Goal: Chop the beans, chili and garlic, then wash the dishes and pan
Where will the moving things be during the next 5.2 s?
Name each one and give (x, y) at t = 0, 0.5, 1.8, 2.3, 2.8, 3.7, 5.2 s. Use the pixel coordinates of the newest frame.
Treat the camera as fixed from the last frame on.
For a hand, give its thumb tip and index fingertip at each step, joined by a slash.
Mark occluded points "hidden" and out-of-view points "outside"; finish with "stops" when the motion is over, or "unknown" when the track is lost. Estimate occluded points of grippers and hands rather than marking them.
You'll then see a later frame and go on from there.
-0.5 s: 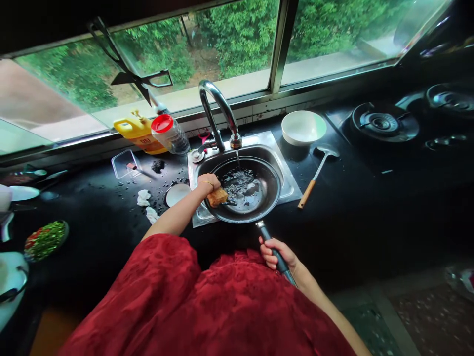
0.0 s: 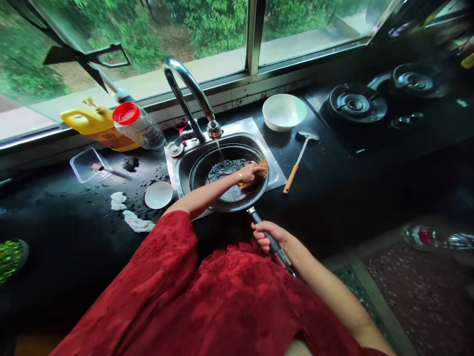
black frying pan: (230, 176) (229, 176) (229, 174) (227, 173) (226, 173) (226, 172) (256, 155)
orange dishcloth: (256, 174) hidden (223, 158) (223, 160) (223, 162) (220, 166) (209, 177)
right hand: (252, 228)/(254, 228) (254, 228)/(252, 227) (250, 226)/(244, 225) (251, 226)/(246, 224) (250, 226)/(244, 224) (247, 228)/(243, 225) (258, 228)/(266, 224)

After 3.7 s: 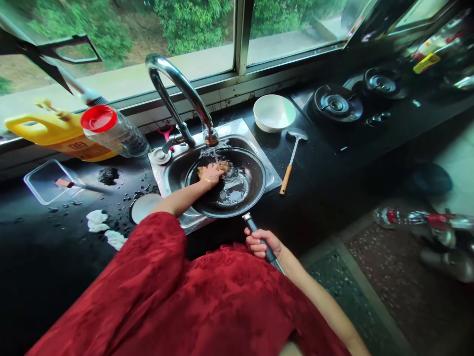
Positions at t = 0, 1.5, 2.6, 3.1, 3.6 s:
black frying pan: (226, 180) (255, 159) hidden hidden outside
orange dishcloth: (214, 170) (202, 182) stops
metal spatula with wooden handle: (292, 158) (292, 158) (294, 154) (345, 133) (416, 114)
chrome faucet lever: (171, 141) (171, 141) (196, 144) hidden hidden
left hand: (221, 175)/(225, 174) (185, 151)/(168, 139) (289, 178)/(282, 176) (336, 168)/(329, 170) (401, 148)/(403, 154)
right hand: (254, 236)/(249, 233) (265, 235)/(272, 230) unknown

